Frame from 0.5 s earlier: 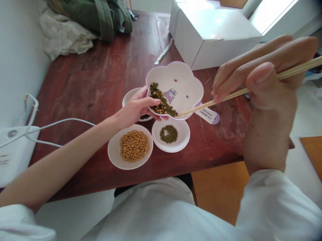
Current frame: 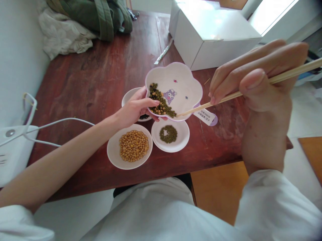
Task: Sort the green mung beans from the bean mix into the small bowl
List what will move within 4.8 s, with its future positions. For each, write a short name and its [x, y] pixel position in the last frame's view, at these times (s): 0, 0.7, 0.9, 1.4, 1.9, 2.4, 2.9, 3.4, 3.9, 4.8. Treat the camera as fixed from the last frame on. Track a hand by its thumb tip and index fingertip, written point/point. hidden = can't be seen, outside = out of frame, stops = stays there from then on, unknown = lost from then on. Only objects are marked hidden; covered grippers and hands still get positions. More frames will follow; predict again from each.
flower-shaped purple-rimmed dish of mixed beans: [174, 91] [173, 90] [173, 89] [174, 89] [172, 89] [171, 89] [170, 88] [171, 87] [169, 84] [167, 85]
pair of wooden chopsticks: [242, 92] [240, 88] [241, 87] [238, 78] [243, 62] [233, 63] [224, 73] [227, 70] [235, 66] [227, 67]
left hand: [160, 105]/[167, 89] [160, 103]/[167, 87] [160, 102]/[167, 87] [161, 101]/[168, 86] [161, 98]/[165, 86] [160, 81]/[163, 92] [158, 75]/[160, 94] [158, 76]/[158, 90] [155, 74]/[158, 84] [152, 72]/[157, 83]
right hand: [238, 77]/[215, 108] [223, 86]/[208, 106] [227, 86]/[208, 107] [235, 57]/[205, 101] [263, 26]/[218, 84] [221, 64]/[201, 78] [205, 81]/[200, 90] [210, 77]/[201, 92] [216, 60]/[205, 85] [204, 53]/[199, 85]

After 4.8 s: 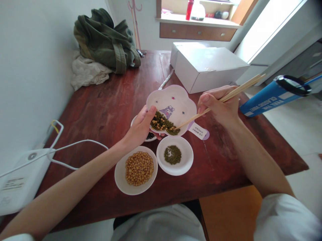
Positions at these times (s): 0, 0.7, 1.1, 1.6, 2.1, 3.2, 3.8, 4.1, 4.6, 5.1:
flower-shaped purple-rimmed dish of mixed beans: [171, 110] [172, 110] [172, 110] [171, 109] [171, 109] [170, 110] [172, 109] [173, 112] [173, 117] [173, 120]
pair of wooden chopsticks: [219, 102] [217, 103] [216, 105] [220, 105] [217, 105] [222, 116] [222, 109] [224, 107] [230, 106] [237, 109]
left hand: [159, 104]/[162, 108] [158, 103]/[162, 107] [159, 103]/[162, 107] [158, 103]/[163, 105] [158, 102]/[163, 105] [154, 102]/[162, 106] [156, 103]/[164, 106] [157, 103]/[164, 104] [159, 106]/[167, 107] [162, 110]/[167, 110]
right hand: [200, 95]/[199, 113] [201, 90]/[199, 110] [206, 89]/[202, 111] [199, 97]/[198, 114] [202, 94]/[200, 113] [196, 124]/[195, 126] [216, 96]/[204, 115] [218, 95]/[204, 112] [214, 103]/[210, 116] [215, 114]/[208, 122]

